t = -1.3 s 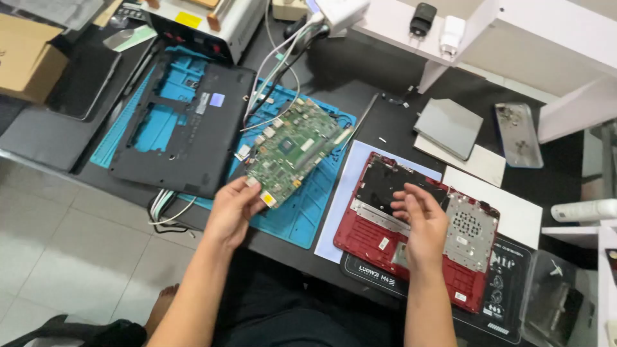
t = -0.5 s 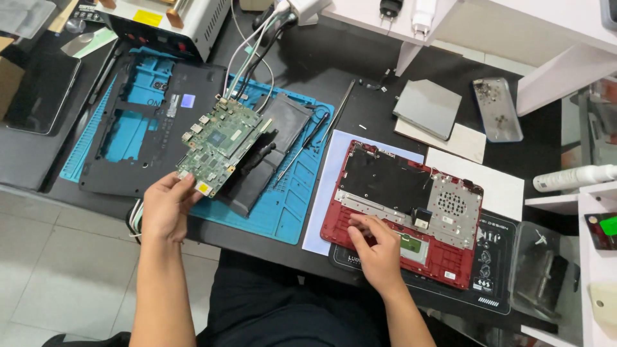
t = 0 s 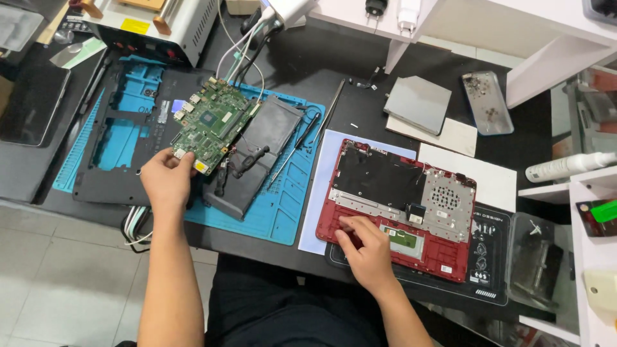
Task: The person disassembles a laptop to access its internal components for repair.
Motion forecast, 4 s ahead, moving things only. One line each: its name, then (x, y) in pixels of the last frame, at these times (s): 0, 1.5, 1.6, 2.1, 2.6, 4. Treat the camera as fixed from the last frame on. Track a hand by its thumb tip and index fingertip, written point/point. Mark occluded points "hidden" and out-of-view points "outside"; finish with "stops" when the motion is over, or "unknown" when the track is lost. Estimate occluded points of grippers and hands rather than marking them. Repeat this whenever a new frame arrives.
green laptop motherboard: (213, 123) (247, 121) stops
black and blue screwdriver: (296, 145) (296, 145) (296, 145) (296, 145) (296, 145) (318, 94)
left hand: (191, 154)/(180, 149) (350, 194)/(348, 169) (350, 194)/(347, 170) (344, 193)/(344, 171) (327, 187)/(337, 170) (325, 99)/(315, 99)
right hand: (338, 232)/(342, 218) (425, 216)/(437, 206) (429, 209)/(441, 191) (426, 196)/(436, 175) (423, 231)/(429, 221) (441, 234)/(452, 220)

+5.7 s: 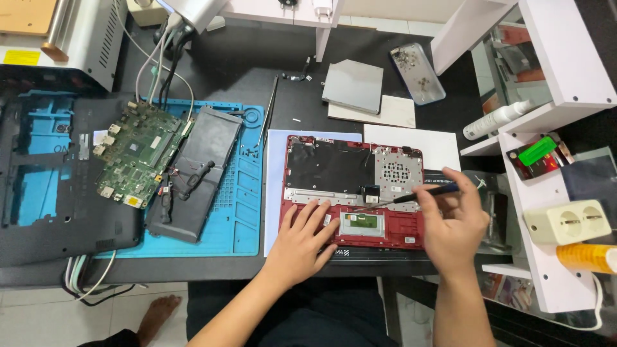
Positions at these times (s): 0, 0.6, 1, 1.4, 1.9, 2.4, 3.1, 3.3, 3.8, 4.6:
black and blue screwdriver: (405, 199) (388, 193) (368, 195) (365, 193) (371, 196) (358, 204) (370, 198) (368, 199) (375, 191) (376, 195)
left hand: (334, 247)/(336, 219) (333, 247)/(336, 219) (333, 247)/(335, 219) (333, 248)/(335, 219) (333, 248)/(335, 219) (333, 247)/(334, 219) (332, 248)/(333, 219) (332, 248)/(333, 220) (334, 245)/(332, 219) (338, 217)/(339, 201)
right hand: (423, 191)/(445, 170) (398, 187)/(415, 164) (372, 184)/(382, 178) (372, 177)/(400, 178) (377, 184)/(392, 184) (371, 216)/(365, 207) (369, 192)/(373, 180) (360, 213)/(358, 187) (364, 192)/(375, 162) (392, 201)/(383, 182)

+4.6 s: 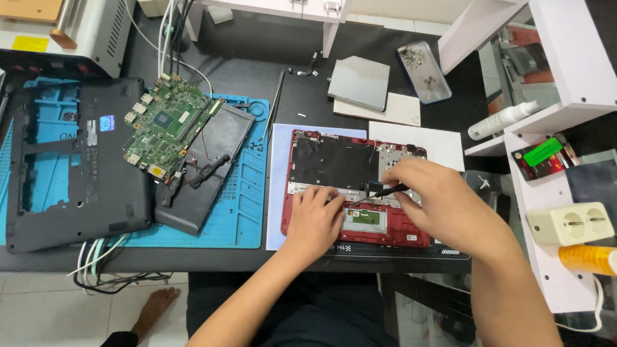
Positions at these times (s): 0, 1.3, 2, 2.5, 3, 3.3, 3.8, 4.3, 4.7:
black and blue screwdriver: (383, 193) (373, 192) (370, 193) (382, 188) (424, 191) (447, 211) (449, 219) stops
left hand: (342, 215)/(344, 199) (342, 212)/(343, 205) (339, 210)/(341, 208) (340, 206)/(341, 198) (326, 207)/(326, 202) (239, 192)/(238, 188) (247, 191)/(246, 188) (244, 190)/(241, 187) (243, 200)/(241, 197)
right hand: (398, 200)/(389, 180) (380, 198)/(367, 173) (377, 191)/(369, 167) (394, 190)/(384, 167) (439, 193)/(442, 168) (462, 213)/(473, 193) (463, 220)/(474, 203) stops

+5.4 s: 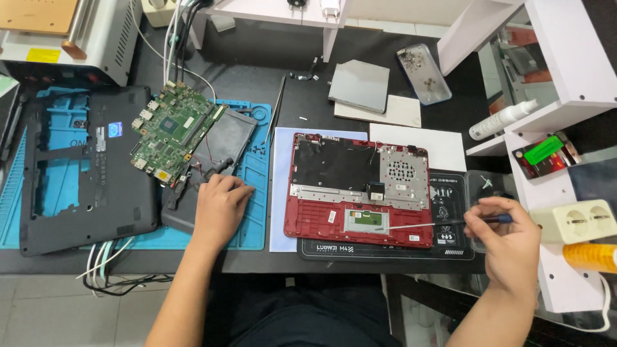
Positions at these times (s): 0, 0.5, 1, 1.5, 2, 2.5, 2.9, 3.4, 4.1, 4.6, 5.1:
black and blue screwdriver: (458, 223) (469, 212) (429, 200) (421, 196) (408, 191) (410, 189) (411, 189) (411, 189) (405, 192) stops
left hand: (250, 197)/(251, 192) (273, 193)/(278, 183) (365, 251)/(369, 223) stops
right hand: (470, 216)/(482, 202) (502, 204)/(507, 194) (453, 189)/(453, 182) (442, 183)/(452, 176) (416, 180)/(427, 177) (417, 169)/(429, 174) (416, 170)/(428, 174) (412, 172)/(426, 176) (407, 179)/(422, 183) (409, 173)/(420, 166) (406, 179)/(411, 172)

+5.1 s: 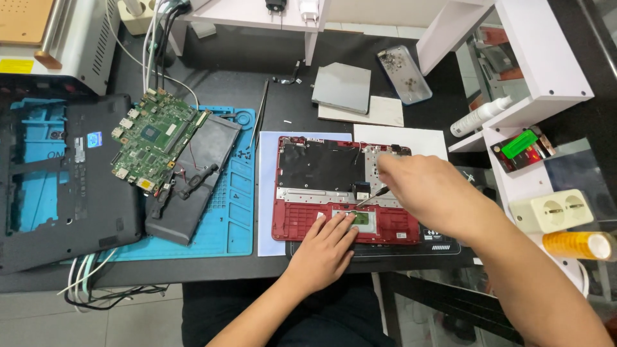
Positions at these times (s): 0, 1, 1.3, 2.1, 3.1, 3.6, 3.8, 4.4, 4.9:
left hand: (351, 254)/(355, 228) (350, 254)/(354, 227) (350, 254)/(355, 227) (351, 254)/(354, 226) (349, 211)/(353, 204) (345, 210)/(350, 204) (343, 212)/(348, 203) (349, 209)/(354, 205) (350, 210)/(353, 204)

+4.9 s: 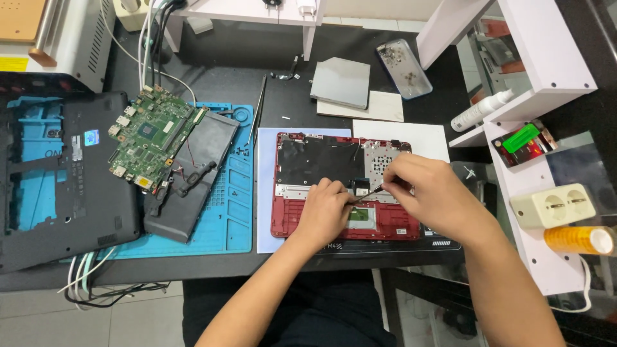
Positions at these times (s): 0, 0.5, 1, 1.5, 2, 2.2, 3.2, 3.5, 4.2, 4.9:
black and blue screwdriver: (381, 188) (385, 186) (385, 186) (382, 186) (411, 185) (445, 177) (462, 222) (471, 222) (437, 204) (414, 196)
left hand: (350, 207)/(353, 202) (350, 207)/(353, 203) (350, 208)/(352, 204) (349, 208)/(352, 203) (345, 208)/(347, 205) (343, 211)/(347, 204) (233, 202)/(233, 195) (222, 202)/(222, 195) (329, 241)/(328, 224) (353, 263)/(358, 244)
right hand: (387, 188)/(391, 179) (393, 183)/(397, 173) (391, 181)/(396, 173) (378, 181)/(387, 156) (429, 185)/(427, 168) (469, 178)/(469, 162) (493, 219)/(499, 213) (503, 215)/(509, 217) (455, 196)/(461, 193) (412, 191)/(419, 184)

